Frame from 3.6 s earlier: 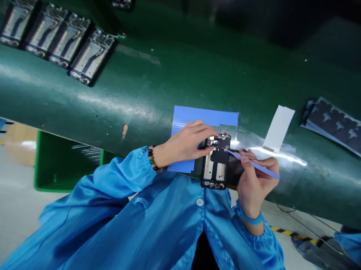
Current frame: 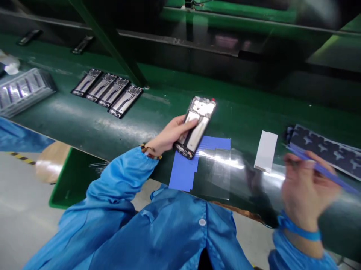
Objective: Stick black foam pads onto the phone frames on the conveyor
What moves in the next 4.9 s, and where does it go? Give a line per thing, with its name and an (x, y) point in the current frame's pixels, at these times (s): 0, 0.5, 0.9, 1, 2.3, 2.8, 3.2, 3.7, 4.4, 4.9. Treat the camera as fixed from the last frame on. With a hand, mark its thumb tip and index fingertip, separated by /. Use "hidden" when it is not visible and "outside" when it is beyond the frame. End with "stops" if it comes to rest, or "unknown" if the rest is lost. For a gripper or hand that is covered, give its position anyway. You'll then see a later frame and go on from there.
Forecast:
purple tweezers: (322, 170) (244, 150) (247, 155) (249, 164) (241, 173) (310, 185) (300, 184) (303, 185) (277, 190) (252, 192)
black and silver phone frame: (196, 127) (214, 184) (215, 186) (215, 186) stops
left hand: (200, 121)/(195, 125) (214, 171)/(217, 160) (213, 171)/(213, 160) (212, 171)/(213, 160) (209, 171)/(213, 169) (223, 177)/(224, 177) (253, 178)/(258, 170) (253, 177)/(257, 170) (222, 162)/(225, 160) (210, 172)/(212, 169)
right hand: (306, 157)/(308, 154) (232, 146)/(242, 149) (234, 152)/(245, 155) (235, 157)/(248, 162) (230, 169)/(240, 173) (294, 175)/(304, 182) (290, 175)/(302, 183) (289, 175)/(300, 182) (265, 183)/(277, 190) (239, 187)/(252, 192)

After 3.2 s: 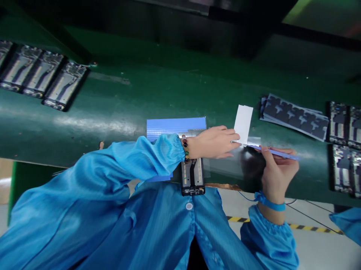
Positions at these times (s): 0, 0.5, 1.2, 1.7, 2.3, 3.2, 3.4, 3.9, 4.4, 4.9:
purple tweezers: (271, 151) (273, 152) (251, 161) (229, 168) (215, 196) (301, 163) (311, 139) (293, 127) (303, 133) (245, 184)
black and silver phone frame: (192, 167) (192, 167) (193, 168) (195, 167) (196, 164) (194, 161) (194, 161) (188, 146) stops
clear sheet of black foam pads: (296, 117) (296, 117) (296, 117) (296, 117) (296, 117) (296, 117) (296, 117) (297, 116) (296, 117) (244, 162)
left hand: (231, 155)/(235, 146) (231, 153)/(235, 146) (198, 145)/(202, 142) (188, 156)/(191, 153) (185, 194)/(184, 195) (185, 198)/(189, 166) (186, 194)/(187, 158) (181, 167)/(182, 141) (186, 164)/(186, 141) (214, 188)/(216, 166)
right hand: (262, 146)/(273, 151) (262, 145)/(271, 150) (241, 157)/(251, 161) (217, 166)/(229, 168) (204, 192)/(211, 196) (288, 153)/(285, 151) (299, 128)/(296, 126) (279, 127)/(281, 123) (294, 122)/(296, 122) (229, 182)/(233, 173)

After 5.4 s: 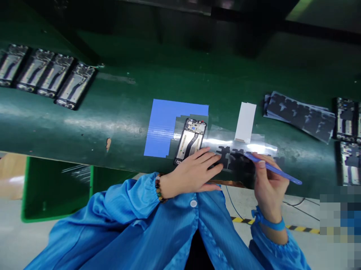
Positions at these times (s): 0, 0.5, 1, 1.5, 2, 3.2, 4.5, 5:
purple tweezers: (272, 169) (258, 162) (258, 163) (220, 151) (220, 151) (232, 156) (242, 164) (241, 160)
black and silver phone frame: (190, 143) (190, 143) (191, 153) (190, 152) (188, 151) (203, 152) (221, 33) (221, 33)
clear sheet of black foam pads: (248, 160) (250, 159) (256, 160) stops
black foam pad: (224, 156) (227, 158) (224, 150) (189, 142) (189, 142) (206, 139) (224, 26) (224, 26)
left hand: (221, 192)/(221, 166) (223, 195)/(219, 168) (190, 137)/(194, 128) (186, 140)/(192, 130) (186, 139)/(191, 132) (201, 175)/(210, 175) (185, 40)/(179, 38) unknown
right hand: (257, 159)/(254, 155) (246, 155)/(253, 161) (245, 153)/(254, 163) (208, 141)/(217, 152) (208, 141)/(216, 151) (213, 157)/(221, 151) (239, 167)/(236, 155) (236, 167)/(233, 155)

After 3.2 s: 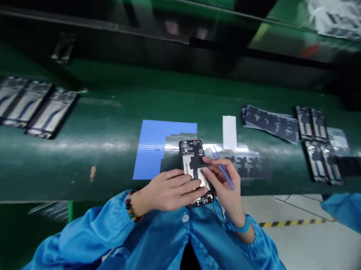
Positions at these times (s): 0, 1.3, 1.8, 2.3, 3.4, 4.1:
purple tweezers: (222, 169) (232, 174) (232, 170) (240, 177) (211, 144) (207, 155)
black and silver phone frame: (195, 172) (210, 76) stops
black and silver phone frame: (64, 47) (64, 47) hidden hidden (177, 174) (178, 173)
black foam pad: (197, 159) (211, 72) stops
left hand: (196, 191)/(205, 190) (168, 65)/(163, 63) unknown
right hand: (205, 172)/(212, 165) (230, 177)/(227, 165) (227, 178)/(223, 166) (229, 171)/(234, 163) (199, 141)/(211, 144) (199, 152)/(209, 155)

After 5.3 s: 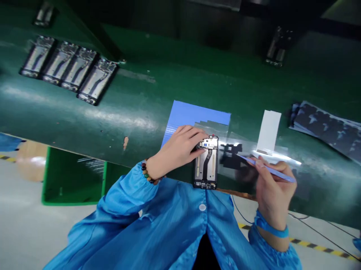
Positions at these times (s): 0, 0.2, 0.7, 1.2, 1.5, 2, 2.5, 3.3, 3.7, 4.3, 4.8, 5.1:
purple tweezers: (268, 170) (247, 163) (242, 160) (241, 160) (259, 160) (263, 162) (266, 163) (262, 162) (261, 158) (311, 165) (305, 166) (303, 164)
black and silver phone frame: (206, 162) (210, 163) (216, 164) (214, 164) (214, 163) (208, 175) (210, 53) (219, 30) stops
black and silver phone frame: (98, 80) (98, 80) (98, 80) (98, 80) (98, 80) (98, 80) (98, 80) (111, 97) (124, 114) (207, 159) stops
black foam pad: (231, 156) (219, 153) (223, 154) (220, 154) (219, 154) (213, 165) (214, 47) (222, 25) stops
left hand: (205, 148)/(209, 137) (204, 148)/(207, 138) (204, 148)/(208, 138) (204, 147)/(209, 142) (203, 152)/(213, 145) (198, 190)/(205, 187) (196, 52)/(205, 49) (128, 101)/(119, 91) (136, 102)/(123, 85) (213, 145)/(215, 134) (252, 162)/(259, 154) (252, 162)/(259, 155)
right hand: (258, 162)/(270, 171) (237, 155)/(249, 165) (230, 153)/(243, 162) (230, 152)/(242, 161) (247, 152)/(258, 161) (253, 152)/(263, 160) (255, 152)/(264, 160) (251, 152)/(261, 159) (251, 152)/(257, 154) (301, 157)/(308, 166) (294, 156)/(301, 164) (292, 155)/(299, 164)

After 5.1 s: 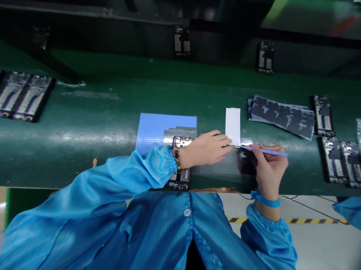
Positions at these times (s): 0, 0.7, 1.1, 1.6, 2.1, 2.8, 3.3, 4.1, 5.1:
purple tweezers: (264, 151) (266, 150) (262, 147) (268, 148) (266, 148) (237, 141) (214, 144) stops
black and silver phone frame: (182, 40) (182, 40) (182, 40) (182, 40) (191, 50) (186, 112) (202, 115) (199, 114) (197, 114)
black foam pad: (184, 36) (184, 36) (184, 36) (184, 36) (186, 61) (189, 102) (204, 105) (202, 104) (200, 105)
left hand: (225, 157)/(230, 150) (229, 137)/(227, 137) (228, 144)/(231, 143) (231, 141)/(232, 141) (215, 52)/(197, 36) (181, 114)/(181, 100) (182, 145)/(186, 107) (186, 146)/(188, 107) (187, 150)/(191, 106)
right hand: (253, 144)/(262, 151) (256, 143)/(264, 151) (253, 141)/(261, 150) (263, 141)/(267, 150) (259, 142)/(263, 150) (226, 136)/(236, 141) (204, 139)/(215, 144) stops

